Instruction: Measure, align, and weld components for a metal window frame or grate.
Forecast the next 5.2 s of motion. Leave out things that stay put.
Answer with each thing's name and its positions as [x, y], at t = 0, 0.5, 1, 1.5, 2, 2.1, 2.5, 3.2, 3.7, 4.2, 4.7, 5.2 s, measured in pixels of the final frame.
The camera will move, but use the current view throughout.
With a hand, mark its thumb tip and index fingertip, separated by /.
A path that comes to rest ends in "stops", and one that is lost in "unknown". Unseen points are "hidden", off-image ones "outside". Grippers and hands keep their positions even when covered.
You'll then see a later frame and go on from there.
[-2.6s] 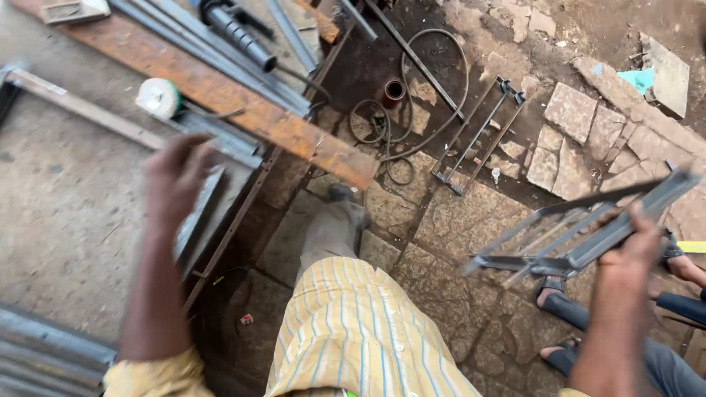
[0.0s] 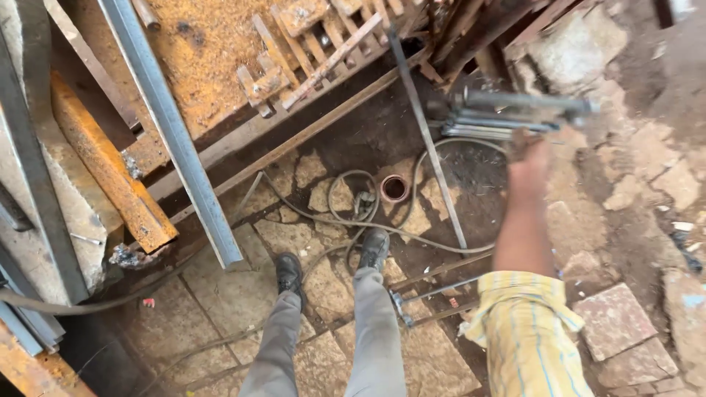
long grey angle iron: [26, 163] [26, 163] [26, 163] [26, 163] [26, 163] [26, 163] [26, 163] [26, 163] [26, 163] [26, 163] [130, 44] [277, 53]
long grey angle iron: [43, 155] [43, 155] [43, 155] [43, 155] [43, 155] [43, 155] [43, 155] [43, 155] [43, 155] [43, 155] [136, 38] [282, 54]
right hand: [534, 143]/[523, 138] [418, 311]/[421, 311] [423, 366]/[423, 356] outside/[355, 395] [414, 369]/[412, 357] [409, 367]/[408, 356] outside outside [142, 262]/[149, 242] [134, 226]/[160, 208] [226, 132]/[241, 121] [330, 144]/[404, 107]

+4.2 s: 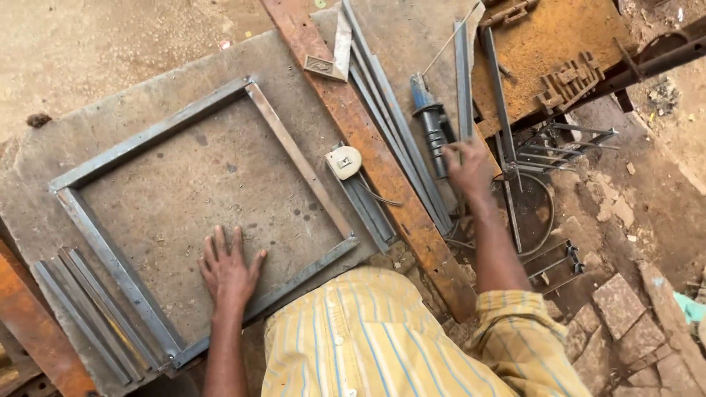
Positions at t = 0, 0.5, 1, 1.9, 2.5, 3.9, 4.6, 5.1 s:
long grey angle iron: [464, 88] [468, 70] [527, 77] [517, 78] [436, 176] [182, 220] [169, 160] [171, 158]
long grey angle iron: [461, 88] [462, 70] [519, 80] [516, 81] [441, 178] [272, 292] stops
short grey angle iron: [363, 210] [363, 210] [363, 210] [363, 210] [363, 210] [370, 200] [371, 213] [299, 151]
left hand: [263, 251]/[235, 228] [239, 231]/[211, 220] [179, 235]/[152, 233] [154, 227]/[118, 230] [329, 241]/[318, 223] [180, 235]/[175, 227] [166, 182]/[156, 167] [162, 182]/[153, 166]
right hand: [445, 147]/[457, 138] [470, 113]/[477, 109] [518, 117]/[549, 102] [531, 134]/[540, 132] [451, 202]/[457, 191] [367, 227]/[373, 219] [369, 221]/[370, 216] [304, 166]/[305, 163]

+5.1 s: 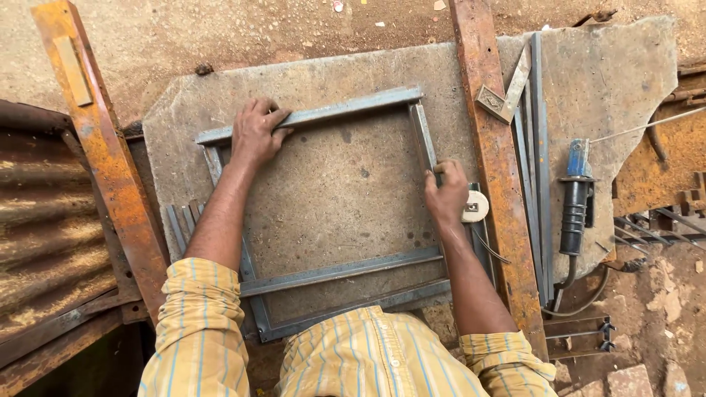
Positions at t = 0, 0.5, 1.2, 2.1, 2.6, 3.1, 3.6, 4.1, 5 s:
long grey angle iron: [311, 115] [310, 115] [312, 117] [319, 114] [321, 114] [321, 114] [315, 113] [318, 93] [90, 104]
short grey angle iron: [427, 152] [425, 145] [425, 144] [476, 146] [531, 135] [469, 133] [450, 141] [446, 142] [420, 125]
left hand: [290, 134]/[287, 114] [291, 134]/[286, 116] [291, 137]/[287, 117] [395, 106]/[394, 87] [443, 255]/[453, 209] [445, 240]/[443, 233] [384, 106]/[381, 87] [382, 75]/[377, 66] [83, 94]/[77, 65]
right hand: [431, 173]/[435, 172] [426, 167]/[431, 165] [425, 166]/[431, 163] [457, 179]/[462, 171] [510, 169]/[513, 153] [451, 168]/[460, 153] [436, 176]/[444, 162] [437, 180]/[446, 165] [336, 142]/[343, 95]

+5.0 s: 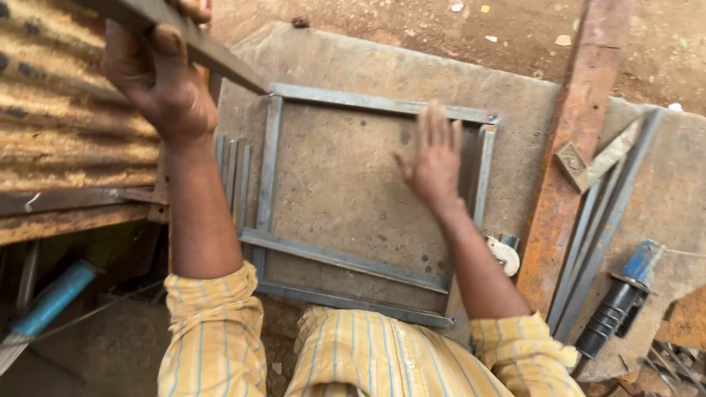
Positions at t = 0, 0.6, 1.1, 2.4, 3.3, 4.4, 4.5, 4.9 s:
long grey angle iron: [182, 35] [247, 9] [398, 103] [389, 106] [392, 106] [388, 109] stops
short grey angle iron: [483, 182] [483, 182] [487, 195] [488, 185] [487, 189] [481, 199] stops
blue and black welding electrode holder: [621, 298] [621, 298] [621, 298] [621, 298] [621, 298] [627, 307] [660, 329] outside
left hand: [168, 40]/[176, 9] [259, 32]/[260, 11] [474, 123]/[480, 103] [463, 132]/[467, 113] [489, 151]/[468, 111] [491, 168]/[471, 106] stops
right hand: [394, 151]/[423, 110] [326, 174]/[334, 152] [462, 225]/[501, 204] [468, 212]/[490, 201] [468, 212]/[491, 200] [588, 325]/[625, 331] [612, 339]/[658, 353] outside

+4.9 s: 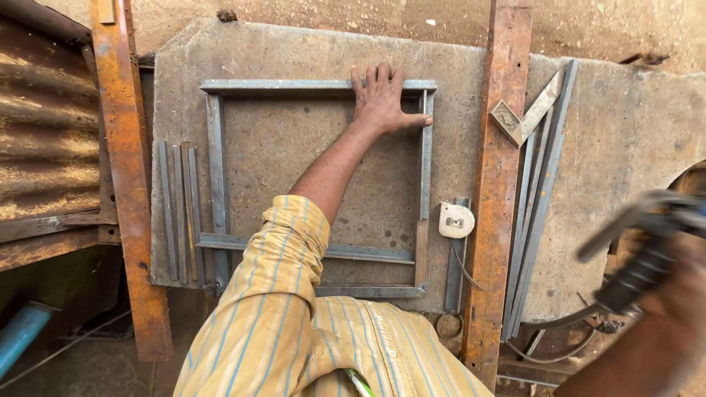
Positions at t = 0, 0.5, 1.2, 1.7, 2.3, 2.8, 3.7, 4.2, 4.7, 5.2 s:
long grey angle iron: [319, 85] [313, 84] [315, 79] [314, 74] [315, 75] [316, 75] [319, 56] [363, 15] [369, 19] [348, 67]
short grey angle iron: [426, 156] [424, 151] [425, 148] [426, 146] [426, 146] [427, 146] [443, 132] [482, 102] [465, 104] [462, 137]
blue and black welding electrode holder: [651, 254] [492, 186] [490, 185] [487, 182] [489, 180] [545, 178] [631, 226] stops
left hand: [429, 126]/[401, 71] [428, 124]/[395, 69] [430, 118]/[398, 62] [431, 117]/[399, 61] [431, 117]/[395, 57] [431, 116]/[398, 54] [370, 69]/[367, 48] [272, 23]/[275, 4] [274, 38]/[268, 17] [325, 242]/[324, 216]
right hand: [682, 225]/[670, 215] [482, 189]/[487, 193] [476, 194]/[484, 191] [472, 188]/[480, 182] [473, 187]/[482, 183] [525, 183]/[542, 173] [483, 189]/[491, 190] [462, 157]/[477, 149] [451, 164]/[463, 165] [368, 250]/[372, 223]

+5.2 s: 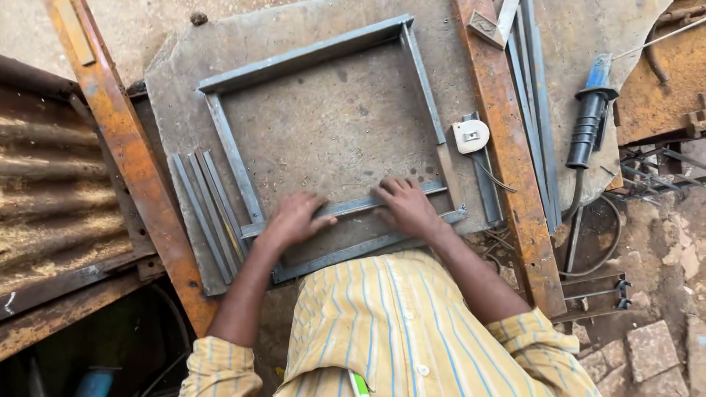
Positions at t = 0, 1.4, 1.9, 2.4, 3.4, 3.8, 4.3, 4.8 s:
long grey angle iron: [345, 207] [358, 187] [357, 188] [337, 191] [348, 167] stops
short grey angle iron: [483, 174] [497, 182] [522, 196] [515, 137] [247, 126] stops
white tape measure: [471, 136] [471, 136] [479, 148] [473, 135] stops
left hand: [335, 221]/[326, 199] [341, 201]/[339, 183] [339, 204]/[337, 183] [398, 205]/[383, 167] [251, 138]/[237, 136] [247, 134]/[238, 137] [251, 129]/[236, 128] [248, 129]/[235, 128]
right hand: [378, 216]/[373, 189] [500, 199]/[512, 200] [540, 220]/[543, 219] [527, 191]/[524, 191] [335, 185]/[314, 164] [337, 182]/[319, 168] stops

